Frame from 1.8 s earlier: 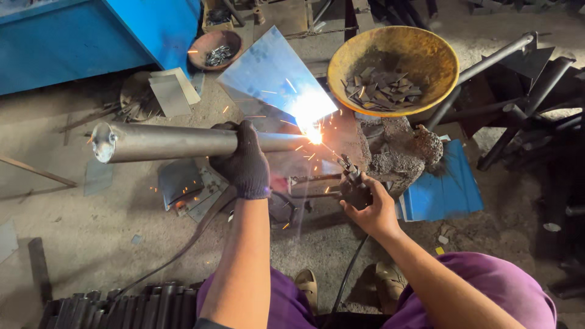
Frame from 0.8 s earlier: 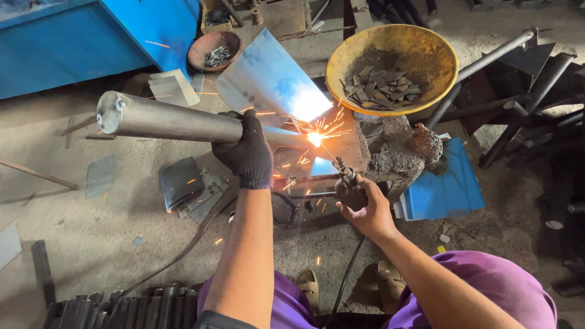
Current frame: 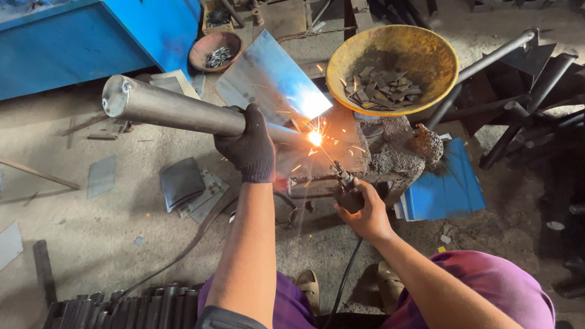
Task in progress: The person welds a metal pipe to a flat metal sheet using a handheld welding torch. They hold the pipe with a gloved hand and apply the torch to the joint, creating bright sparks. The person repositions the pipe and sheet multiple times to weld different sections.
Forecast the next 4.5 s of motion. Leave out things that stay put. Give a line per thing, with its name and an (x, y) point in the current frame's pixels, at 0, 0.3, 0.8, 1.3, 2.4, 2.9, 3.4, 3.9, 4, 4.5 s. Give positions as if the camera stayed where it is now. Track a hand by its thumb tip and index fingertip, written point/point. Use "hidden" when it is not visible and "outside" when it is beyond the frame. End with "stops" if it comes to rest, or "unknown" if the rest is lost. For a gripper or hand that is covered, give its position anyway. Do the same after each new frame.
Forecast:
metal pipe with attached sheet blade: (238, 123) (237, 123) (237, 123) (236, 123) (252, 180) (257, 203) (261, 203) (287, 201) (290, 200) (303, 202)
black welding torch (electrode holder): (348, 191) (347, 190) (350, 190) (352, 186) (366, 162) (355, 161) (352, 159) (366, 161) (364, 161) (362, 166)
left hand: (253, 107)/(240, 111) (253, 106)/(241, 111) (254, 105)/(241, 111) (253, 105)/(242, 113) (273, 173)/(259, 168) (279, 235)/(266, 231) (277, 268)/(274, 263) (295, 277)/(296, 275) (294, 276)/(295, 274) (293, 253)/(305, 252)
right hand: (337, 207)/(357, 179) (337, 205)/(355, 180) (336, 206)/(355, 183) (335, 205)/(360, 180) (351, 187)/(375, 149) (342, 187)/(361, 146) (341, 186)/(361, 145) (354, 192)/(375, 148) (353, 194)/(374, 151) (351, 195)/(371, 158)

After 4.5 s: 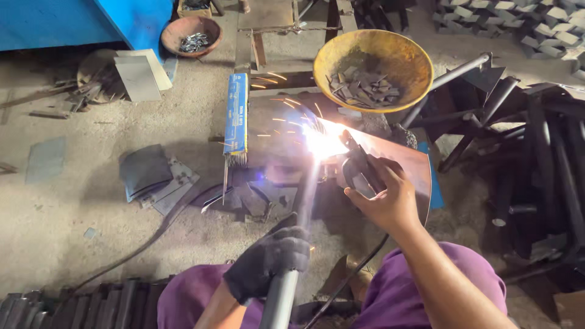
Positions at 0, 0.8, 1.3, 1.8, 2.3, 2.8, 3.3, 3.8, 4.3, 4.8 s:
left hand: (293, 247)/(305, 246) (301, 271)/(305, 271) (303, 272)/(308, 272) (299, 271)/(306, 270) (300, 284)/(305, 270) (299, 271)/(306, 268) (301, 278)/(305, 269) (301, 276)/(305, 273) (306, 269)/(311, 272) (310, 273)/(314, 274)

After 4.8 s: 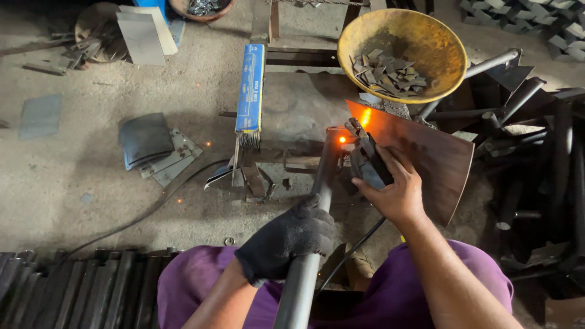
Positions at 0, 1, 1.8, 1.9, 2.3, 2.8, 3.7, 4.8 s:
left hand: (323, 256)/(327, 257) (324, 252)/(332, 252) (320, 257)/(329, 251) (320, 258)/(330, 251) (321, 254)/(329, 251) (317, 251)/(324, 244) (314, 254)/(319, 245) (315, 249)/(313, 246)

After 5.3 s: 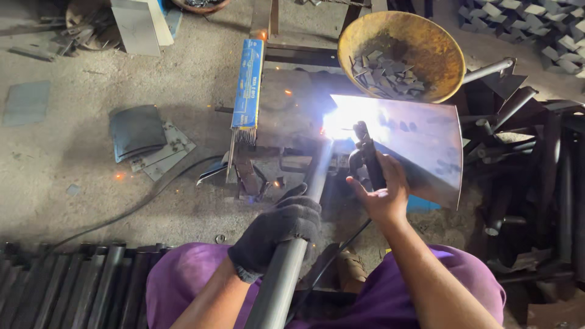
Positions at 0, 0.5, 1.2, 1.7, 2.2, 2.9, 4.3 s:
metal pipe with attached sheet blade: (316, 181) (315, 180) (312, 180) (310, 178) (312, 178) (312, 176) (306, 120)
black welding torch (electrode holder): (367, 158) (367, 158) (364, 158) (366, 158) (366, 159) (368, 155) (488, 288)
left hand: (309, 243)/(312, 240) (305, 227)/(316, 225) (309, 242)/(305, 234) (301, 226)/(306, 223) (308, 243)/(304, 235) (300, 231)/(311, 230) (294, 122)/(282, 106)
right hand: (350, 180)/(379, 153) (350, 179)/(377, 154) (347, 182)/(373, 154) (350, 183)/(379, 156) (351, 182)/(368, 154) (350, 177)/(379, 151) (504, 278)/(477, 272)

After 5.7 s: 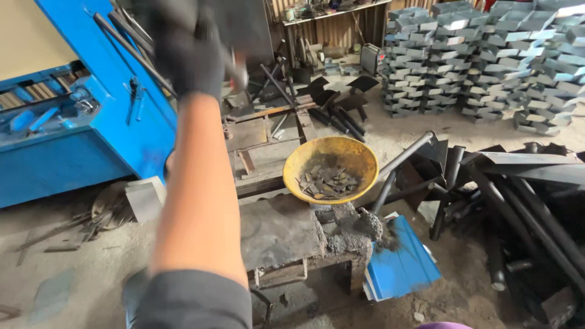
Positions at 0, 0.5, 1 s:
left hand: (212, 22)/(176, 22) (212, 84)/(197, 73) (246, 259)/(248, 267)

